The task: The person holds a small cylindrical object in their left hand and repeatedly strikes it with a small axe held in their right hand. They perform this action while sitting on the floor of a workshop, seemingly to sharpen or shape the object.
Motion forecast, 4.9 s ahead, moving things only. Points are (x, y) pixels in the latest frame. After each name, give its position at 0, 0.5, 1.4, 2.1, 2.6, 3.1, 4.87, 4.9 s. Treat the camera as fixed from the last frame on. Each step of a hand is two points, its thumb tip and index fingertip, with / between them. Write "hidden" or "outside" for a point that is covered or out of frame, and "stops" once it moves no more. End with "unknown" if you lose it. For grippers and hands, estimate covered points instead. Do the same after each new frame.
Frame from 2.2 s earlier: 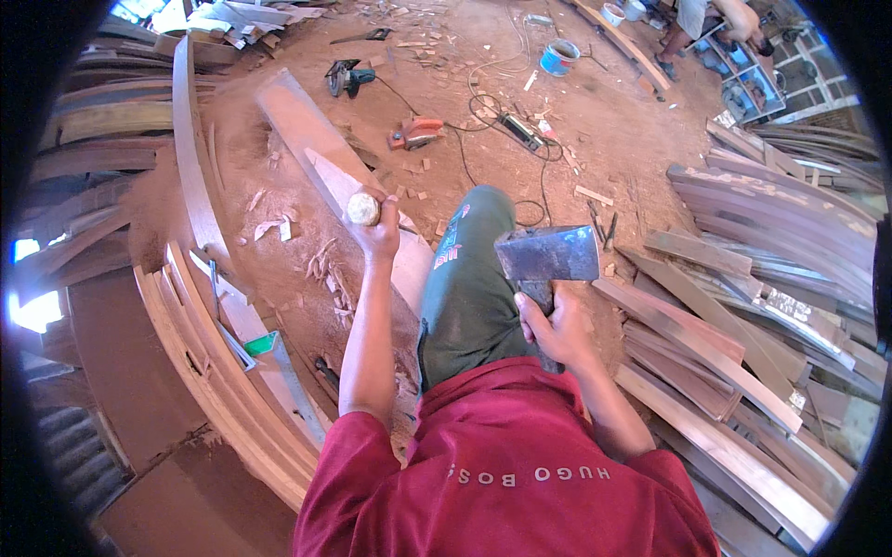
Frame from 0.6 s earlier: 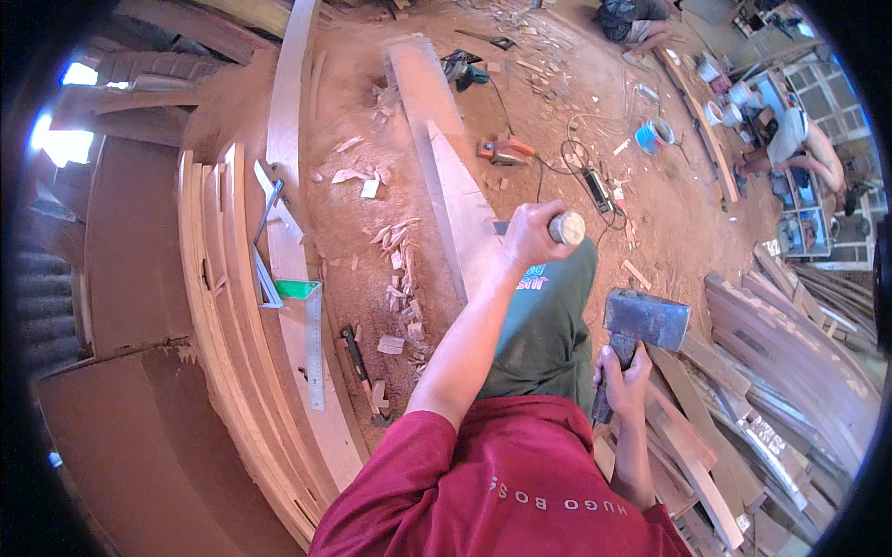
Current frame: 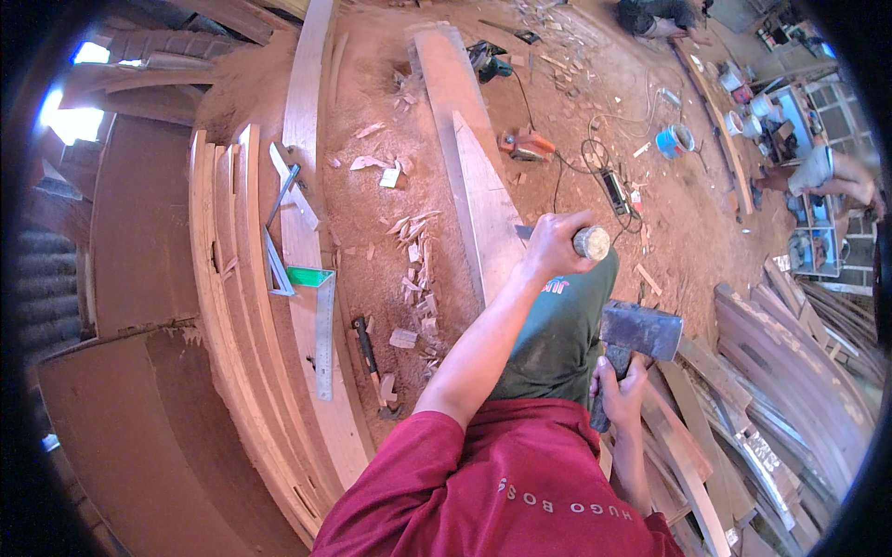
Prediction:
wooden-handled chisel: (585, 241) (575, 259) (569, 258) (561, 238) (508, 173) (535, 216) (469, 122) (479, 130)
small axe with dark handle: (634, 338) (733, 412) (667, 390) (646, 329) (632, 350) (621, 346) (609, 321) (605, 328)
left hand: (597, 251)/(585, 236) (583, 266)/(575, 251) (578, 267)/(570, 253) (570, 250)/(562, 226) (526, 183)/(526, 183) (554, 221)/(544, 216) (507, 136)/(497, 133) (508, 134)/(498, 131)
right hand: (601, 358)/(608, 359) (693, 384)/(684, 369) (608, 336)/(611, 333) (614, 341)/(612, 349) (599, 366)/(598, 371) (590, 364)/(592, 365) (583, 350)/(591, 348) (582, 353)/(590, 349)

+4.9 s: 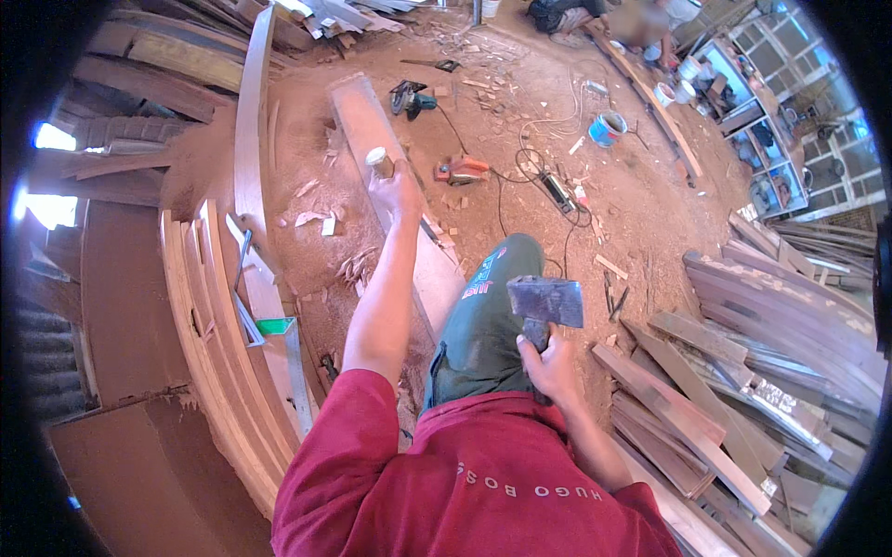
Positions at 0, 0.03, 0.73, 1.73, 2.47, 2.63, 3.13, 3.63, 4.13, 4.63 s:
wooden-handled chisel: (381, 163) (389, 167) (479, 246) (465, 234) (458, 240) (461, 240) (418, 186) (476, 208) (470, 211) (459, 210)
small axe with dark handle: (542, 309) (541, 316) (536, 320) (708, 380) (504, 247) (662, 327) (540, 296) (526, 307) (524, 306) (616, 271)
left hand: (415, 167)/(406, 166) (415, 165)/(406, 164) (495, 247)/(474, 237) (479, 239)/(462, 228) (471, 234)/(453, 226) (472, 241)/(454, 234) (440, 183)/(430, 188) (487, 212)/(472, 199) (480, 220)/(468, 205) (468, 218)/(456, 206)
right hand: (522, 341)/(532, 338) (523, 343)/(532, 339) (515, 352)/(520, 344) (646, 347)/(641, 306) (497, 277)/(506, 271) (554, 297)/(542, 284) (511, 324)/(515, 323) (503, 338)/(507, 333) (501, 340)/(506, 334) (562, 285)/(567, 286)

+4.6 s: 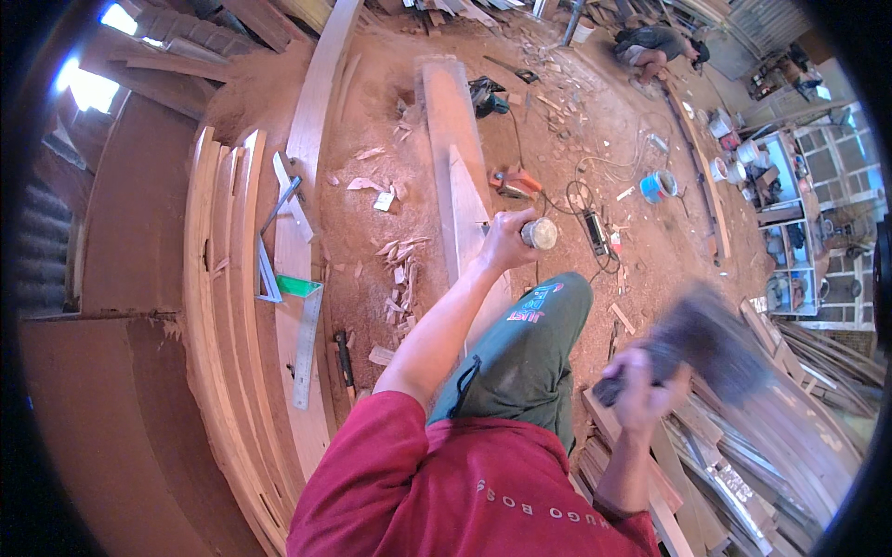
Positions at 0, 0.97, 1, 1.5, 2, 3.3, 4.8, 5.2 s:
wooden-handled chisel: (535, 233) (522, 233) (526, 234) (430, 128) (504, 220) (487, 181) (500, 245) (508, 256)
small axe with dark handle: (686, 348) (677, 321) (679, 333) (564, 331) (541, 340) (578, 330) (547, 352) (547, 350)
left hand: (541, 243)/(535, 227) (533, 243)/(522, 227) (534, 245)/(523, 229) (468, 127)/(456, 126) (526, 224)/(519, 232) (505, 187)/(499, 184) (521, 251)/(519, 254) (533, 264)/(523, 265)
right hand: (637, 347)/(640, 348) (587, 301)/(589, 293) (588, 301)/(590, 294) (548, 366)/(560, 355) (527, 378)/(533, 377) (565, 365)/(577, 347) (535, 388)/(545, 376) (535, 388)/(545, 372)

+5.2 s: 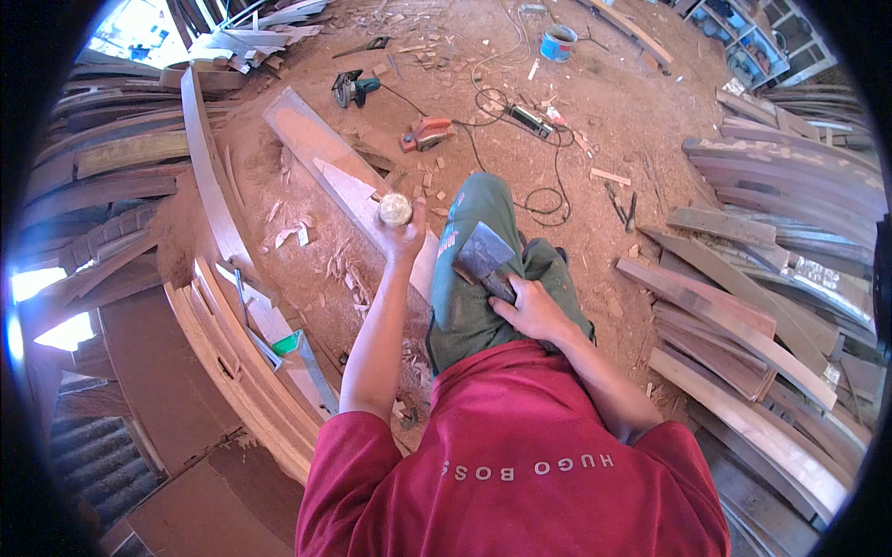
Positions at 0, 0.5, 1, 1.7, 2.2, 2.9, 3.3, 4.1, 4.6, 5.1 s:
wooden-handled chisel: (394, 210) (401, 216) (424, 229) (471, 244) (457, 245) (459, 248) (455, 246) (450, 247) (438, 249) (333, 195)
small axe with dark handle: (485, 262) (496, 259) (507, 252) (557, 251) (507, 274) (550, 319) (581, 363) (605, 356) (535, 278) (522, 282)
left hand: (420, 199)/(414, 207) (418, 205)/(414, 206) (444, 220)/(433, 220) (485, 240)/(465, 233) (471, 235)/(454, 239) (471, 240)/(454, 238) (466, 237)/(451, 239) (460, 235)/(445, 237) (455, 232)/(444, 236) (358, 176)/(353, 182)
right hand: (494, 303)/(503, 282) (498, 300)/(508, 278) (498, 290)/(507, 270) (522, 287)/(527, 282) (494, 296)/(497, 280) (512, 316)/(514, 299) (497, 336)/(498, 317) (510, 323)/(509, 302) (521, 305)/(525, 276) (516, 306)/(531, 311)

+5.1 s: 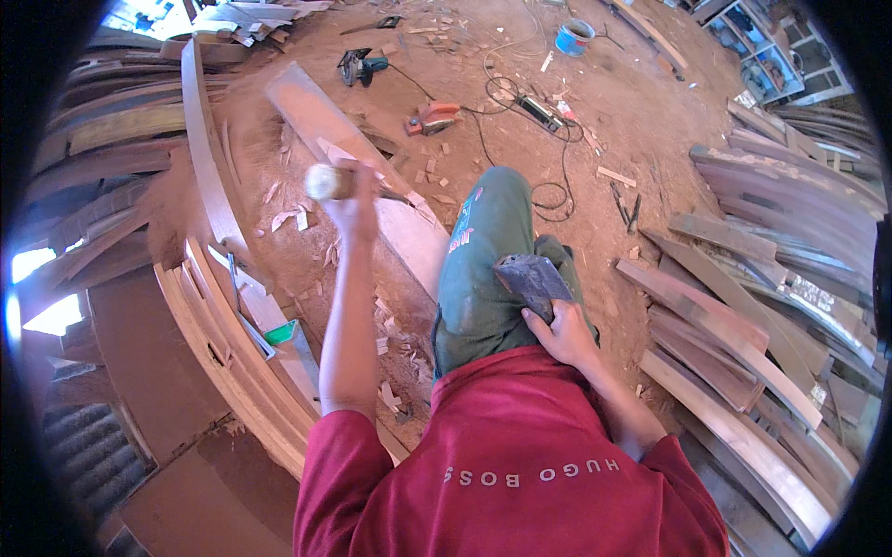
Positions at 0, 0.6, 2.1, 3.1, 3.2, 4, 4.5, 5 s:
wooden-handled chisel: (339, 184) (383, 190) (408, 207) (439, 213) (438, 214) (386, 207) (371, 202) (341, 204)
small axe with dark handle: (535, 287) (532, 291) (491, 219) (634, 338) (517, 263) (498, 261) (509, 258) (517, 257)
left hand: (367, 164)/(361, 171) (406, 184)/(405, 188) (429, 209)/(411, 197) (462, 216)/(441, 213) (458, 211)/(437, 206) (437, 197)/(416, 179) (430, 217)/(413, 190) (378, 182)/(373, 161)
right hand: (528, 312)/(542, 316) (528, 320)/(539, 318) (484, 268)/(498, 238) (503, 307)/(492, 292) (480, 276)/(486, 255) (502, 307)/(509, 295) (508, 300)/(510, 294) (510, 298)/(512, 295)

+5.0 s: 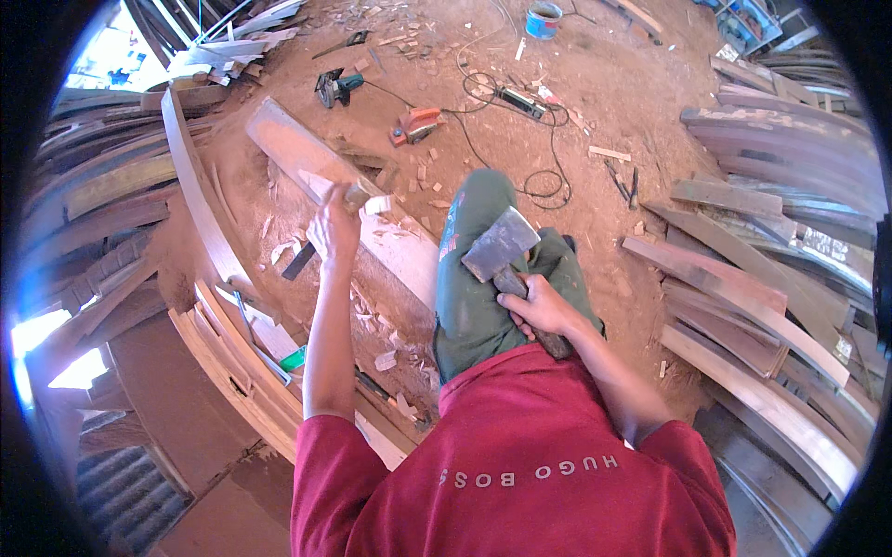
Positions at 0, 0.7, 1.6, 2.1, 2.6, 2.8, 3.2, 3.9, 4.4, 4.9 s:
wooden-handled chisel: (326, 231) (521, 202) (508, 207) (504, 211) (506, 215) (507, 215) (504, 216) (429, 146) (341, 205) (352, 203)
small axe with dark handle: (503, 256) (612, 260) (609, 257) (563, 222) (672, 241) (581, 223) (572, 222) (568, 218) (535, 244) (515, 249)
left hand: (358, 204)/(350, 185) (530, 219)/(514, 196) (522, 220)/(507, 200) (515, 227)/(503, 209) (516, 229)/(504, 213) (514, 229)/(501, 214) (513, 222)/(497, 207) (458, 153)/(440, 147) (365, 180)/(362, 193) (373, 179)/(371, 194)
right hand: (501, 299)/(505, 295) (578, 294)/(578, 289) (578, 290)/(576, 287) (544, 262)/(548, 264) (629, 242)/(622, 254) (564, 261)/(566, 273) (553, 262)/(557, 277) (540, 255)/(545, 260) (523, 289)/(527, 287) (505, 299)/(507, 288)

